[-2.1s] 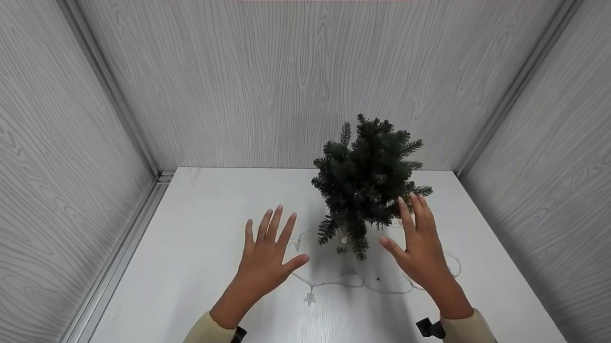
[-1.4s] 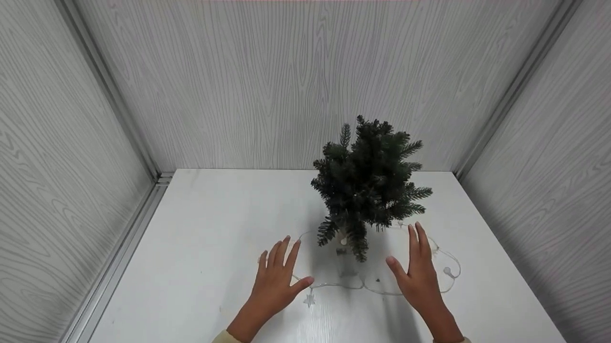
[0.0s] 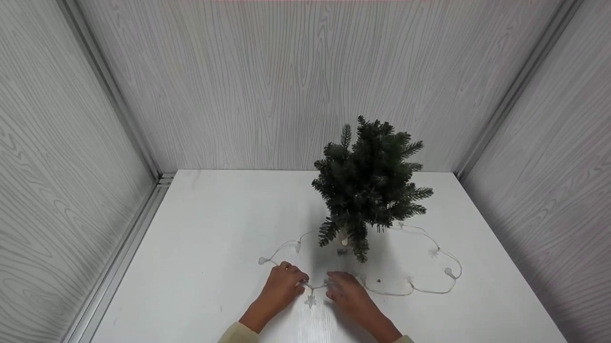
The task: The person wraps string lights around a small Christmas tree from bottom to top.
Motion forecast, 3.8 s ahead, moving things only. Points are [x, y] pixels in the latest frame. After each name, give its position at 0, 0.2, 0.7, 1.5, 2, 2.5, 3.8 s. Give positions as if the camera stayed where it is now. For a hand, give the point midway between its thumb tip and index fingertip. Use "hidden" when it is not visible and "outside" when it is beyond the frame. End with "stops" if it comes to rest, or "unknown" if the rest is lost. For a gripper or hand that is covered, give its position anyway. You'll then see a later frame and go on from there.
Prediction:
white string lights: [382, 293] [383, 293] [384, 295] [411, 289] [447, 292] [452, 281] [395, 256]
left hand: [302, 279] [303, 281] [310, 282] [306, 276] [306, 269] [299, 251] [316, 206]
right hand: [324, 276] [321, 279] [317, 287] [349, 273] [369, 264] [375, 260] [400, 259]

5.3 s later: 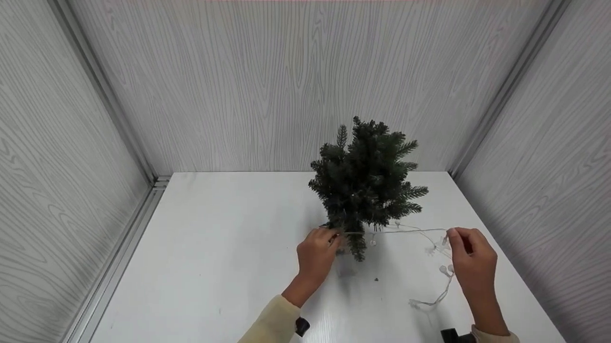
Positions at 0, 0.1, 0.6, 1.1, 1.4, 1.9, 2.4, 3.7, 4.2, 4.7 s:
white string lights: [434, 231] [434, 229] [432, 226] [417, 234] [409, 238] [404, 245] [407, 254] [436, 247] [443, 247] [460, 252]
left hand: [338, 229] [338, 229] [338, 230] [360, 238] [387, 232] [398, 234] [395, 235] [383, 229] [380, 226] [397, 233]
right hand: [445, 228] [444, 227] [438, 222] [417, 231] [406, 233] [399, 235] [400, 240] [452, 244] [482, 247] [502, 233]

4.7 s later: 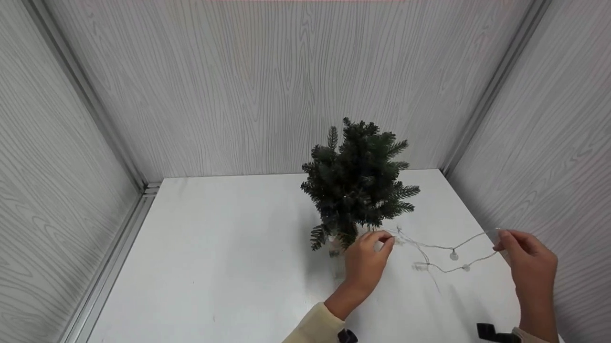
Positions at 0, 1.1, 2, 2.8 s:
white string lights: [453, 250] [463, 226] [448, 210] [443, 183]
left hand: [390, 233] [457, 201] [464, 171] [456, 139]
right hand: [494, 229] [486, 188] [463, 183] [448, 195]

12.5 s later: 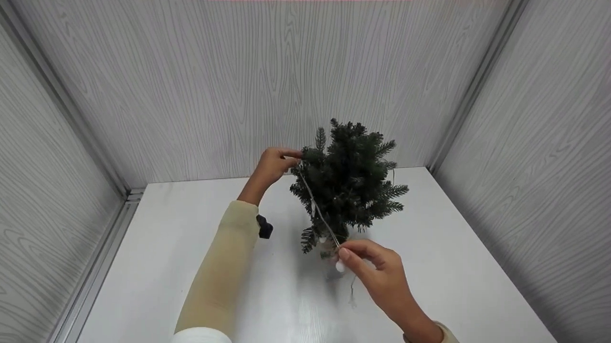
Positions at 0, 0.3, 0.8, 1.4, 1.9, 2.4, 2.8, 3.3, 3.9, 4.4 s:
white string lights: [314, 203] [314, 204] [315, 205] [322, 213] [336, 212] [341, 209] [341, 206] [344, 203] stops
left hand: [297, 154] [293, 152] [298, 188] [318, 205] [318, 204] [321, 199] [322, 199] [326, 199] [331, 197] [332, 196]
right hand: [334, 249] [339, 247] [345, 247] [358, 251] [403, 237] [431, 236] [446, 219] [435, 181] [412, 148] [393, 133]

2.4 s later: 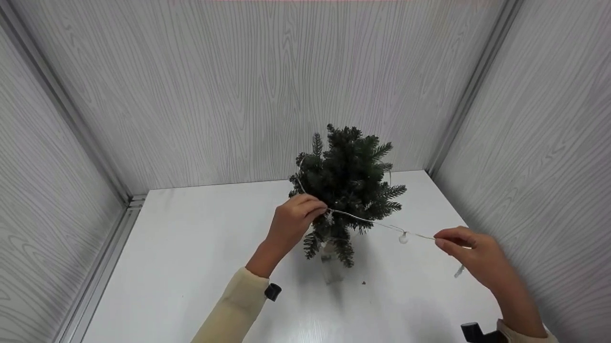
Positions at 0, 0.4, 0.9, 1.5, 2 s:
right hand: [431, 235] [444, 217] [432, 181] [408, 149] [389, 136]

